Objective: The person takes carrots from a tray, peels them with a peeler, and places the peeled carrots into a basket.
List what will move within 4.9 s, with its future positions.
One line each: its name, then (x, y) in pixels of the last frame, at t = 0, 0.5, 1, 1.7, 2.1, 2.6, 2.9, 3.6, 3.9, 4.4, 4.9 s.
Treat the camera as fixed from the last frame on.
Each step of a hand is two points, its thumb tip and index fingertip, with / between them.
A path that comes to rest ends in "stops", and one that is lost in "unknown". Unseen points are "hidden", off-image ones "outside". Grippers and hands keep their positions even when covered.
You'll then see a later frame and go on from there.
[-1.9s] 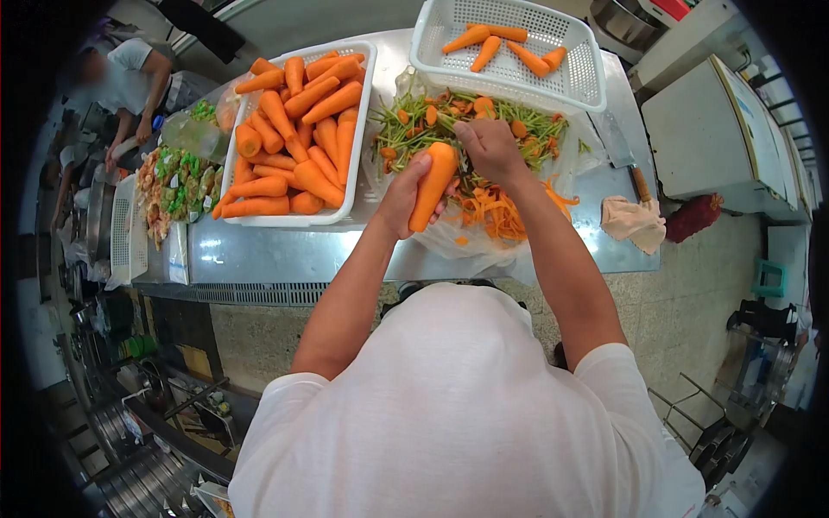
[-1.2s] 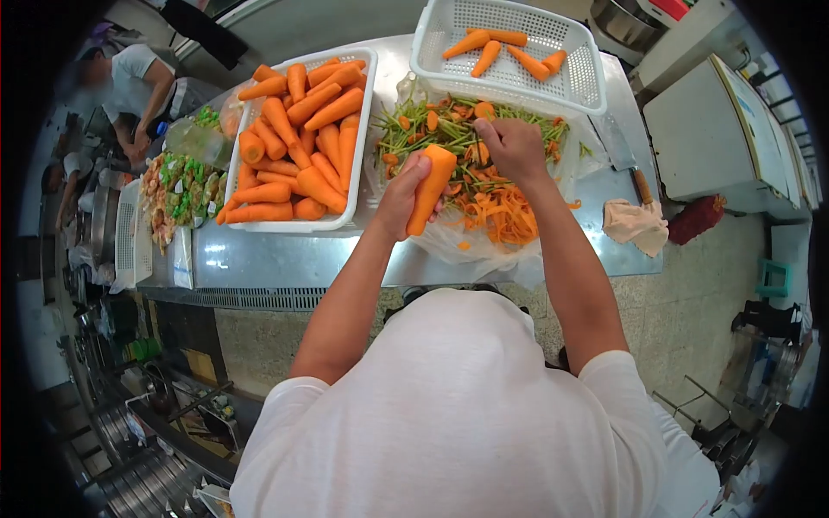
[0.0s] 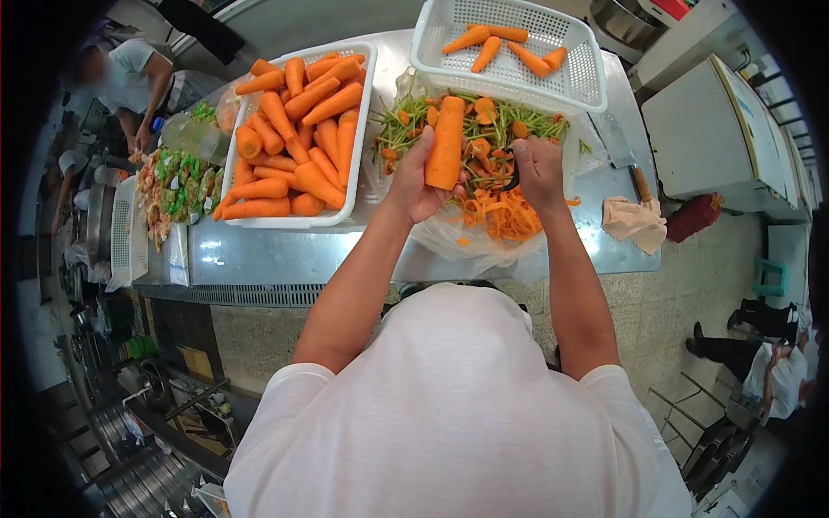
orange carrot: (446, 145) (446, 183) (437, 178) (436, 177) (436, 177) (433, 178) (434, 184) (441, 178) (441, 185) (437, 181) (448, 176)
black vegetable peeler: (512, 174) (474, 165) (457, 183) (492, 137) (476, 146) (489, 139) (454, 189) (499, 138) (476, 156) (494, 143) (492, 138)
left hand: (425, 130)/(458, 144) (437, 158)/(460, 167) (427, 146)/(449, 153) (433, 152)/(454, 162) (432, 148)/(451, 153) (430, 148)/(451, 158) (435, 149)/(453, 158) (439, 152)/(461, 157) (441, 156)/(462, 160) (436, 151)/(458, 157) (446, 149)/(471, 150)
right hand: (513, 141)/(518, 160) (463, 140)/(487, 142) (438, 147)/(462, 148) (475, 113)/(497, 122) (459, 121)/(482, 128) (470, 113)/(492, 123) (437, 146)/(460, 147) (482, 114)/(499, 123) (460, 134)/(482, 137) (473, 121)/(494, 129) (475, 111)/(496, 122)

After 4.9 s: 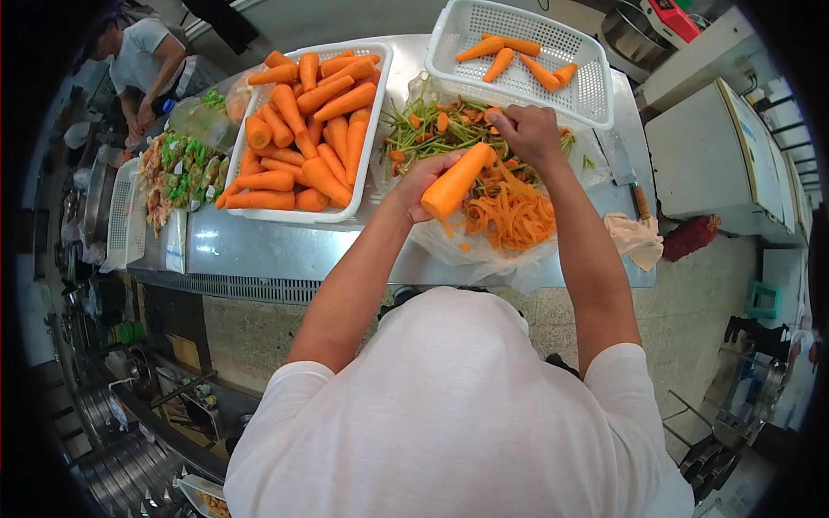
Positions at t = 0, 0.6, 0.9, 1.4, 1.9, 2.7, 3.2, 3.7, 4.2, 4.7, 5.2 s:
orange carrot: (456, 181) (452, 182) (442, 184) (444, 181) (436, 188) (484, 66) stops
orange carrot: (355, 145) (355, 145) (355, 145) (355, 145) (355, 145) (356, 135) (379, 154) (457, 195) (463, 187) stops
black vegetable peeler: (501, 148) (495, 153) (451, 204) (484, 177) (545, 146) (548, 210) (526, 191) (505, 168) (495, 161) (488, 170) (487, 171)
left hand: (456, 155)/(481, 158) (452, 151)/(474, 158) (452, 149)/(471, 152) (444, 151)/(466, 156) (436, 155)/(467, 164) (367, 129)/(347, 121) (364, 132)/(372, 122) (458, 164)/(472, 177) (464, 158)/(472, 170) stops
right hand: (487, 120)/(506, 132) (483, 123)/(504, 136) (442, 167)/(465, 166) (476, 145)/(495, 155) (535, 116)/(548, 139) (556, 185)/(545, 204) (532, 161)/(526, 180) (500, 135)/(512, 156) stops

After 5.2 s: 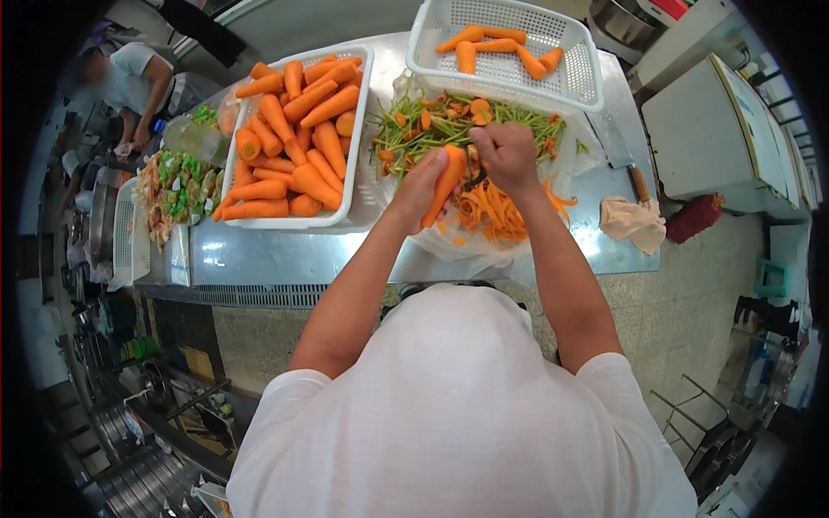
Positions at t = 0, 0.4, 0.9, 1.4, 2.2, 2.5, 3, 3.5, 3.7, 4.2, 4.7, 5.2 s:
orange carrot: (446, 183) (448, 184) (446, 180) (430, 189) (423, 123) (437, 153) (441, 173) (440, 169) (438, 168) (442, 177) (440, 175) (434, 168)
black vegetable peeler: (473, 163) (478, 151) (476, 151) (498, 154) (517, 157) (483, 181) (507, 131) (494, 132) (454, 182) (463, 183) stops
left hand: (444, 151)/(455, 162) (447, 149)/(456, 156) (446, 142)/(457, 154) (421, 149)/(454, 173) (379, 98)/(428, 103) (427, 132)/(451, 144) (437, 150)/(458, 153) (438, 148)/(460, 146) (439, 142)/(456, 146) (443, 148)/(462, 147) (442, 144)/(460, 151) (434, 142)/(455, 143)
right hand: (478, 125)/(492, 146) (482, 124)/(492, 142) (476, 117)/(489, 136) (496, 124)/(506, 147) (521, 128)/(525, 149) (479, 146)/(494, 160) (489, 105)/(510, 119) (479, 110)/(504, 124) (453, 137)/(483, 147) (450, 150)/(479, 155) (450, 149)/(475, 153) (456, 142)/(486, 147)

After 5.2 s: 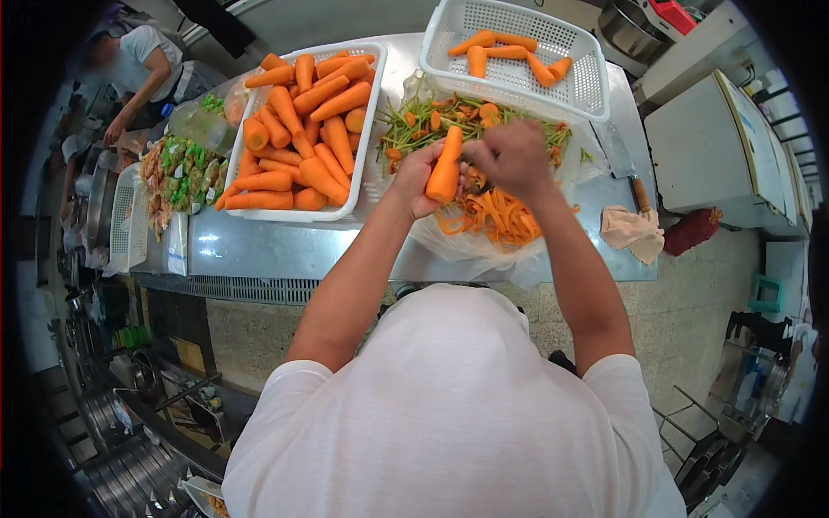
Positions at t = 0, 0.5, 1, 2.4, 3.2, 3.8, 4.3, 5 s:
black vegetable peeler: (474, 180) (520, 134) (511, 144) (511, 143) (478, 195) (524, 152) (496, 182) (451, 214)
right hand: (469, 143)/(496, 151) (492, 115)/(517, 132) (492, 121)/(516, 134) (500, 113)/(522, 129) (472, 157)/(495, 170) (520, 119)/(539, 141) (491, 148)/(511, 166) (446, 176)/(476, 180)

